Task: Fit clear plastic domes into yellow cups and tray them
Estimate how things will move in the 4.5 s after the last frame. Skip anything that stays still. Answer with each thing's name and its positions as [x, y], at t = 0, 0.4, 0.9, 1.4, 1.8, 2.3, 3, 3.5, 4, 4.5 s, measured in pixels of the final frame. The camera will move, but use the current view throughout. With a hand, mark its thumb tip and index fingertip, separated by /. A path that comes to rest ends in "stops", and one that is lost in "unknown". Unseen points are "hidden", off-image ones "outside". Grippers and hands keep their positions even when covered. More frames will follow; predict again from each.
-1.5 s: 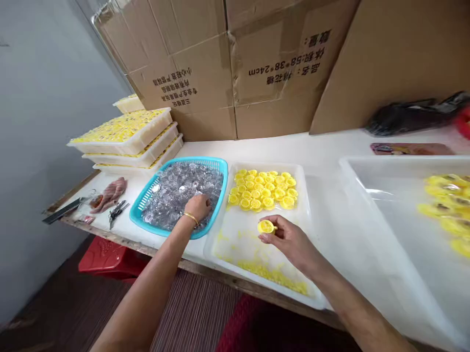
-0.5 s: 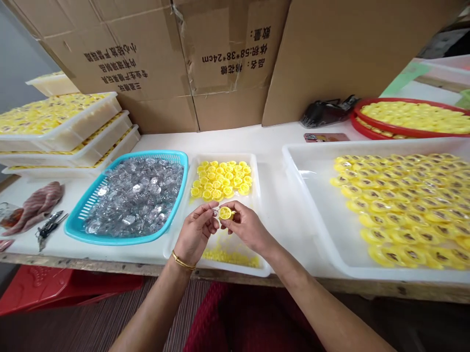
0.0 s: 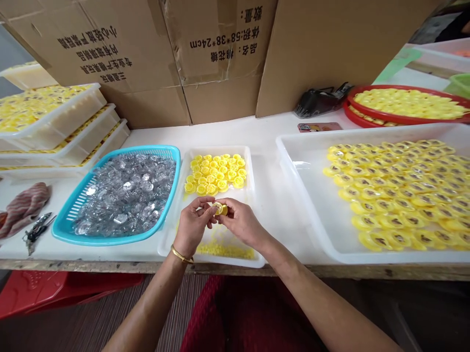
yellow plastic cup: [220, 208] [219, 211] [219, 209] [219, 206] [214, 206] [215, 210] [331, 181] [324, 184] stops
clear plastic dome: [217, 207] [219, 210] [219, 208] [219, 205] [214, 205] [216, 208] [282, 193] [324, 183] stops
yellow plastic cup: hidden hidden hidden hidden hidden hidden hidden hidden [222, 187] [221, 197]
left hand: [220, 205]/[215, 200] [221, 207]/[217, 205] [222, 205]/[216, 204] [220, 208]/[220, 208] [213, 211]/[209, 198] [215, 215]/[212, 210] [205, 220]/[204, 217] [157, 192]/[161, 189] [155, 207]/[158, 209] [143, 198]/[146, 194]
right hand: [217, 215]/[211, 206] [215, 215]/[210, 210] [216, 215]/[209, 199] [219, 211]/[212, 192] [214, 213]/[208, 197] [214, 219]/[209, 207] [326, 178]/[330, 175] [243, 185]/[237, 182] [224, 190]/[222, 183] [222, 199]/[224, 194]

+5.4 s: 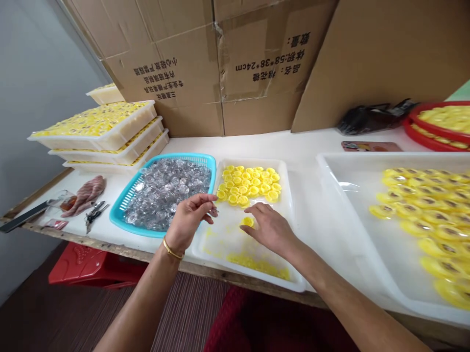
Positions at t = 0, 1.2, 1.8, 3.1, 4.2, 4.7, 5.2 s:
yellow plastic cup: [248, 222] [249, 227] [250, 223] [255, 219] [255, 222] [256, 215] [260, 220]
clear plastic dome: [215, 208] [251, 218] [247, 220] [256, 219] [256, 222] [258, 214] [261, 219]
left hand: [214, 203]/[217, 199] [251, 219]/[249, 215] [245, 218]/[249, 217] [255, 215]/[249, 216] [255, 216]/[249, 217] [258, 220]/[253, 221] [262, 227]/[260, 221]
right hand: [245, 223]/[246, 212] [252, 221]/[251, 223] [258, 229]/[253, 213] [255, 225]/[247, 214] [255, 226]/[242, 209] [258, 220]/[252, 203] [262, 224]/[257, 207]

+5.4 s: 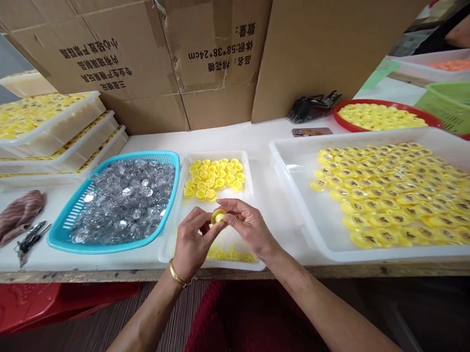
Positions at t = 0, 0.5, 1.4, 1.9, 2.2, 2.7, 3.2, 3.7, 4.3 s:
yellow plastic cup: [218, 216] [244, 225] [297, 212] [320, 206] stops
clear plastic dome: [218, 215] [244, 223] [297, 210] [320, 205] stops
yellow plastic cup: hidden hidden hidden [207, 195] [217, 208] [215, 212] [211, 209] [209, 211] [210, 213]
left hand: [221, 221]/[217, 226] [235, 230]/[224, 233] [158, 202]/[164, 198] [154, 210]/[151, 223] [150, 204]/[147, 212] [149, 205]/[144, 212] [175, 204]/[173, 209] [143, 212]/[148, 206] [146, 208]/[149, 203]
right hand: [219, 215]/[215, 202] [231, 219]/[222, 216] [306, 185]/[299, 181] [209, 199]/[212, 193] [220, 209]/[217, 204] [221, 216]/[217, 212] [206, 214]/[218, 211] [208, 217]/[211, 211] [212, 218]/[213, 212]

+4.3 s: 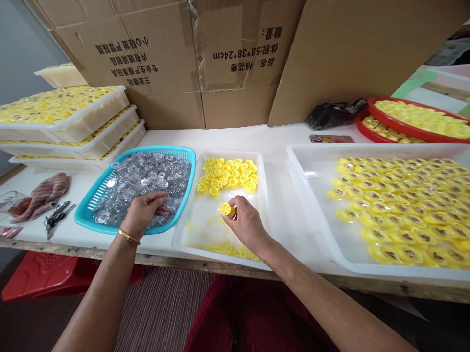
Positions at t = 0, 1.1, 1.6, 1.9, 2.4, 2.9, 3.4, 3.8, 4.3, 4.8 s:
yellow plastic cup: [225, 209] [233, 207] [235, 201] [235, 201] [238, 197] [237, 196] [236, 196] [238, 195] [241, 194] [242, 192]
clear plastic dome: hidden [165, 195] [213, 203] [225, 200] [229, 196] [231, 196] [235, 195] [238, 194] [241, 193] [242, 191]
left hand: [165, 198]/[167, 194] [170, 198]/[167, 193] [218, 210]/[218, 199] [227, 209]/[226, 197] [229, 207]/[226, 194] [233, 206]/[233, 194] [238, 200]/[233, 193] [240, 199]/[234, 192] [244, 199]/[239, 189] [242, 199]/[230, 186]
right hand: [226, 214]/[229, 209] [231, 211]/[226, 204] [228, 206]/[228, 195] [232, 208]/[229, 193] [241, 196]/[234, 189] [240, 198]/[236, 189] [243, 196]/[239, 191] [244, 194]/[240, 190] [243, 195]/[245, 192] [247, 194]/[248, 192]

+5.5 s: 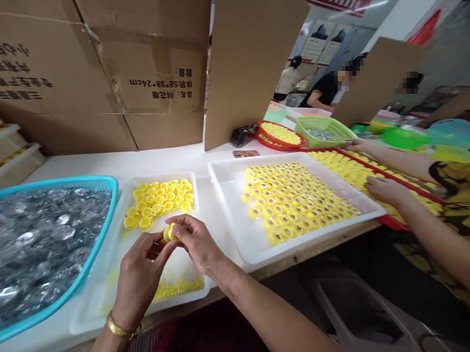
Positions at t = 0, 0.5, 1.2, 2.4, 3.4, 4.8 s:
yellow plastic cup: [170, 233] [251, 235] stops
clear plastic dome: [169, 232] [209, 232] [252, 232] stops
yellow plastic cup: hidden hidden hidden [172, 245] [159, 249] [162, 240]
left hand: [175, 241]/[169, 238] [161, 242]/[166, 241] [75, 264]/[84, 258] [151, 284]/[155, 287] [145, 259]/[152, 253] [152, 248]/[153, 239]
right hand: [169, 225]/[165, 222] [248, 231]/[248, 231] [154, 229]/[148, 226] [173, 250]/[173, 242] [159, 254]/[159, 248] [168, 242]/[154, 232]

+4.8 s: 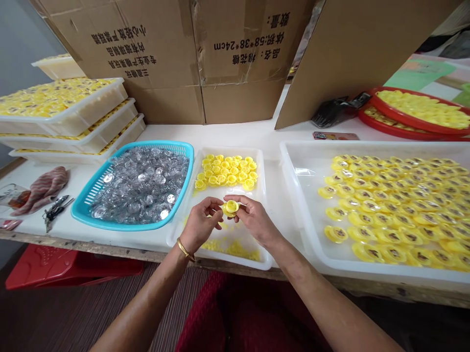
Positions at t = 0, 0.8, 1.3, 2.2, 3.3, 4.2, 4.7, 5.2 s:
yellow plastic cup: [231, 207] [225, 218] [220, 224] [221, 216] [228, 208] stops
left hand: [224, 211]/[223, 204] [225, 214]/[224, 215] [225, 211]/[218, 219] [164, 191]/[168, 193] [223, 211]/[222, 206] [222, 212]/[223, 198] [226, 214]/[229, 204] [227, 212]/[228, 204]
right hand: [235, 210]/[224, 198] [233, 216]/[221, 194] [228, 221]/[215, 199] [219, 220]/[219, 210] [225, 215]/[227, 204] [221, 215]/[223, 204] stops

